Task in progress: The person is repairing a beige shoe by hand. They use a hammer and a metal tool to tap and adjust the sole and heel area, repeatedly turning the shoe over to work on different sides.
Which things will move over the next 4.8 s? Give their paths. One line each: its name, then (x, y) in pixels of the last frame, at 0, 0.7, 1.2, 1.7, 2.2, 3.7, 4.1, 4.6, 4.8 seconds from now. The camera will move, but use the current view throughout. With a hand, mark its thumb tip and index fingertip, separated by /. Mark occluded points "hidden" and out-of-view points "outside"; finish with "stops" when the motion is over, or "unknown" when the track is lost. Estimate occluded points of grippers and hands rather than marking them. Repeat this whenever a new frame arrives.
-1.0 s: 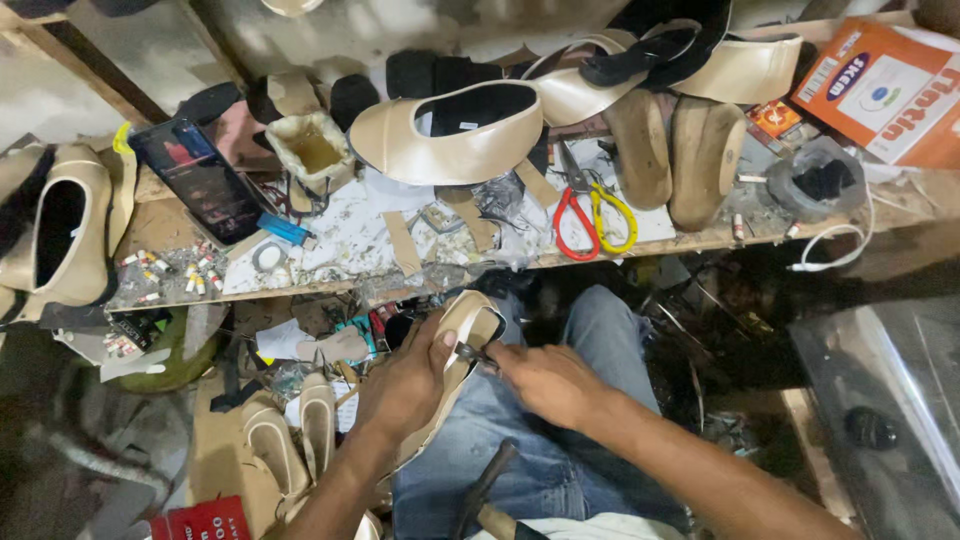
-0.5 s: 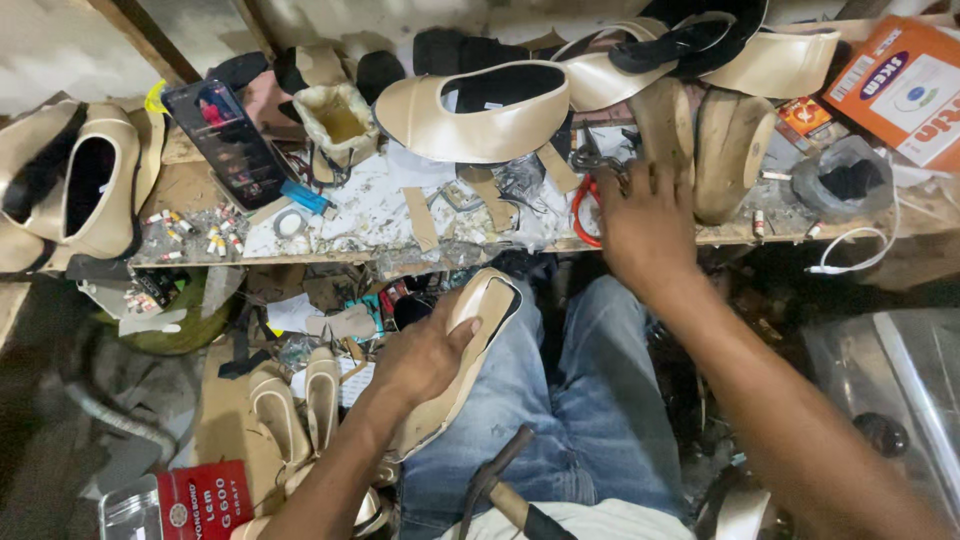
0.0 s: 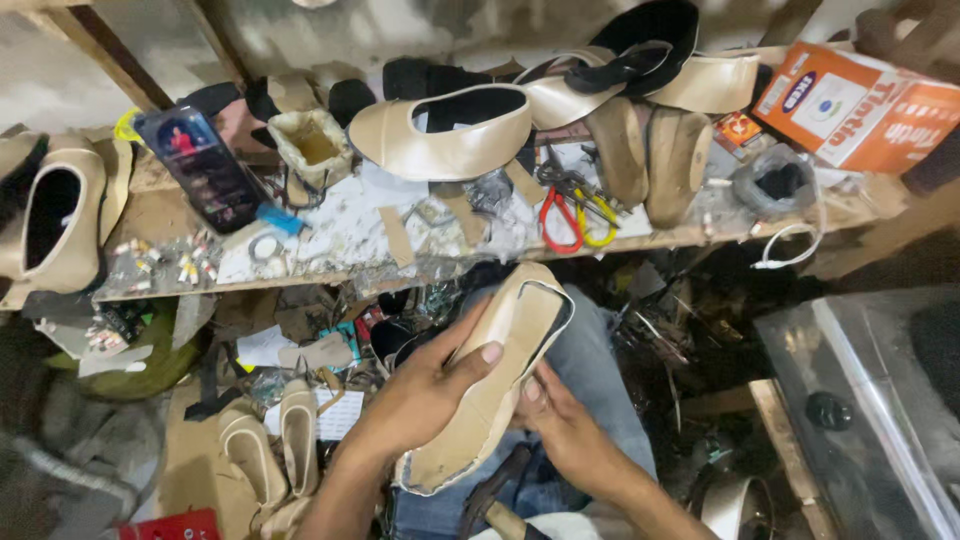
beige shoe with unfinished sole: (483, 382) (513, 393) (539, 356) (550, 359) (552, 358) (436, 360) (438, 351) (449, 325) (445, 332)
cobbler's hammer with black grip: (502, 513) (502, 513) (502, 513) (502, 513) (502, 513) (503, 364) (537, 390) (516, 397) (565, 411)
left hand: (485, 344)/(481, 304) (506, 396)/(510, 342) (530, 269)/(532, 256) (557, 269)/(550, 258) (517, 285)/(535, 272) (384, 329)/(379, 310) (380, 310)/(380, 288) (399, 283)/(397, 264) (388, 290)/(383, 272)
right hand: (533, 380)/(517, 342) (551, 452)/(555, 369) (572, 321)/(548, 301) (582, 321)/(562, 305) (585, 321)/(571, 304) (555, 368)/(510, 398) (569, 391)/(524, 423) (550, 382)/(512, 417) (546, 420)/(520, 417)

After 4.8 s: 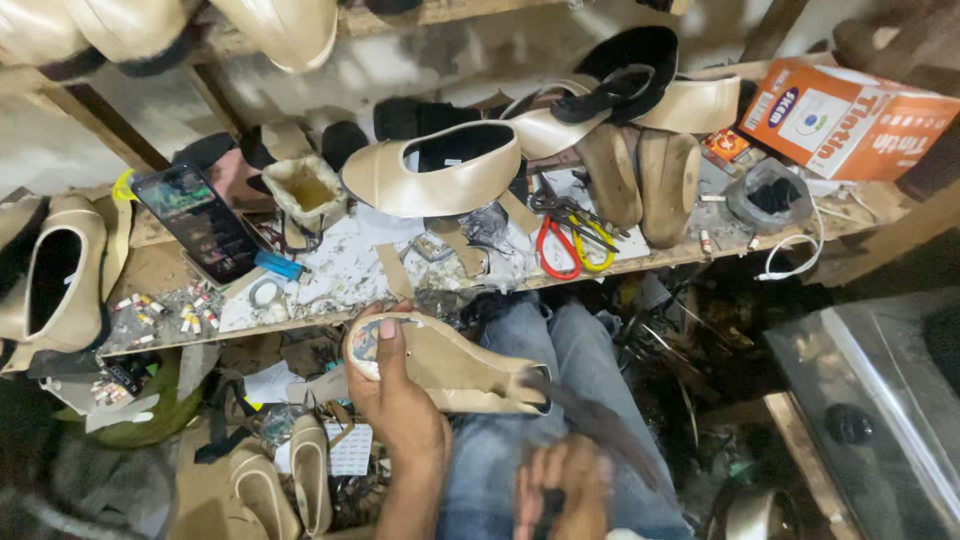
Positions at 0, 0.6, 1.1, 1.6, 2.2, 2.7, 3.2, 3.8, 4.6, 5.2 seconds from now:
beige shoe with unfinished sole: (447, 368) (571, 402) (544, 379) outside outside (588, 404) (568, 390) (567, 400) (578, 414) (568, 402)
left hand: (388, 330)/(382, 311) (459, 364)/(469, 340) (485, 354)/(537, 331) (661, 386)/(695, 397) (638, 383)/(655, 382) (581, 325)/(546, 275) (564, 333)/(539, 290) (543, 344)/(547, 297) (584, 375)/(561, 301) (575, 340)/(547, 297)
right hand: (556, 451)/(529, 447) (580, 440)/(606, 394) (574, 441)/(603, 374) outside outside (633, 408)/(595, 376) (582, 363)/(588, 315) (574, 359)/(583, 310) (585, 361)/(577, 317) (600, 363)/(597, 323)

